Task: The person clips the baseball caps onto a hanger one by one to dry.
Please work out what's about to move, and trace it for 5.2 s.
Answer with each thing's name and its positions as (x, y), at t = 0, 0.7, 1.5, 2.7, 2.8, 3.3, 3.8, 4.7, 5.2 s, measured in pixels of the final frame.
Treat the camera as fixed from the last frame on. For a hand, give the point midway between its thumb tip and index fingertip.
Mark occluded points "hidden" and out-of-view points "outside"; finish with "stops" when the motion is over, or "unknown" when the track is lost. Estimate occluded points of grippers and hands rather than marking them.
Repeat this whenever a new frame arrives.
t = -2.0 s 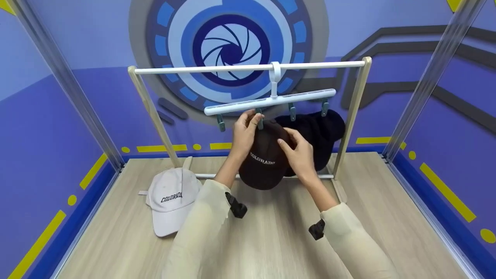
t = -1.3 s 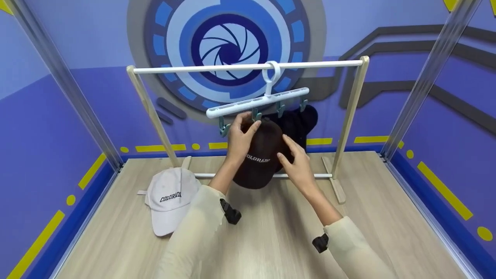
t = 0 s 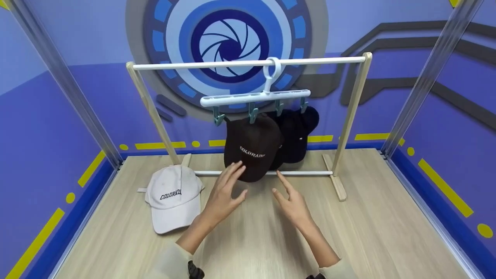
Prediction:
left hand: (248, 181) (246, 202) (238, 209) (222, 209) (220, 208) (206, 204) (193, 200) (174, 194) (172, 190)
right hand: (278, 183) (271, 198) (256, 203) (236, 203) (234, 203) (226, 204) (217, 208) (209, 207) (205, 205)

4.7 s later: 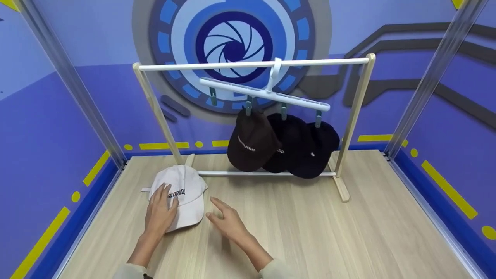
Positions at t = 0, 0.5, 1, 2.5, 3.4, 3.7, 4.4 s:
white Colorado baseball cap: (177, 196) (177, 196) (179, 196) (179, 196) (181, 199) (181, 202) (188, 213)
left hand: (177, 194) (175, 190) (169, 185) (169, 176) (177, 183) (176, 186) (183, 197)
right hand: (213, 207) (209, 204) (206, 201) (200, 187) (199, 188) (199, 190) (202, 197)

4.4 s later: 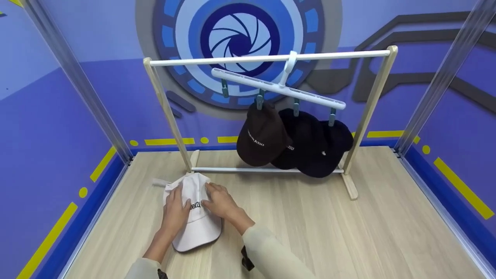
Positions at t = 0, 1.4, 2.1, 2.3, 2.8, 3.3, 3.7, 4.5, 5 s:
white Colorado baseball cap: (194, 210) (205, 225) (206, 227) (207, 227) (216, 223) (230, 221) (242, 222) (258, 219) (262, 216)
left hand: (189, 194) (196, 193) (207, 195) (209, 194) (217, 188) (231, 184) (243, 184) (252, 184) (255, 181)
right hand: (208, 194) (216, 194) (217, 196) (217, 196) (224, 190) (237, 186) (249, 186) (263, 185) (266, 180)

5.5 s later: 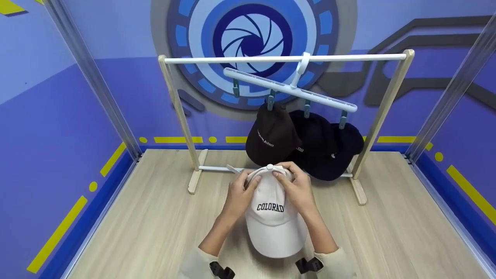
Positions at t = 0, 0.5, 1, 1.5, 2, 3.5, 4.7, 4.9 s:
white Colorado baseball cap: (273, 210) (269, 205) (268, 199) (269, 194) (267, 193) (262, 183) (251, 153) (249, 149)
left hand: (262, 177) (265, 170) (264, 165) (264, 161) (262, 160) (256, 151) (243, 124) (241, 122)
right hand: (277, 173) (279, 169) (277, 164) (278, 160) (276, 158) (273, 152) (258, 121) (256, 118)

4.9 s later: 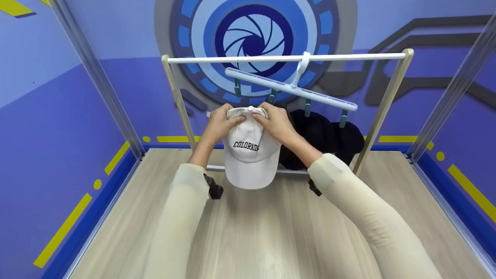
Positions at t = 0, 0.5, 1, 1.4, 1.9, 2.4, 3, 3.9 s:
left hand: (243, 120) (241, 118) (235, 91) (241, 89) (243, 94) (246, 96) (246, 99) (244, 103)

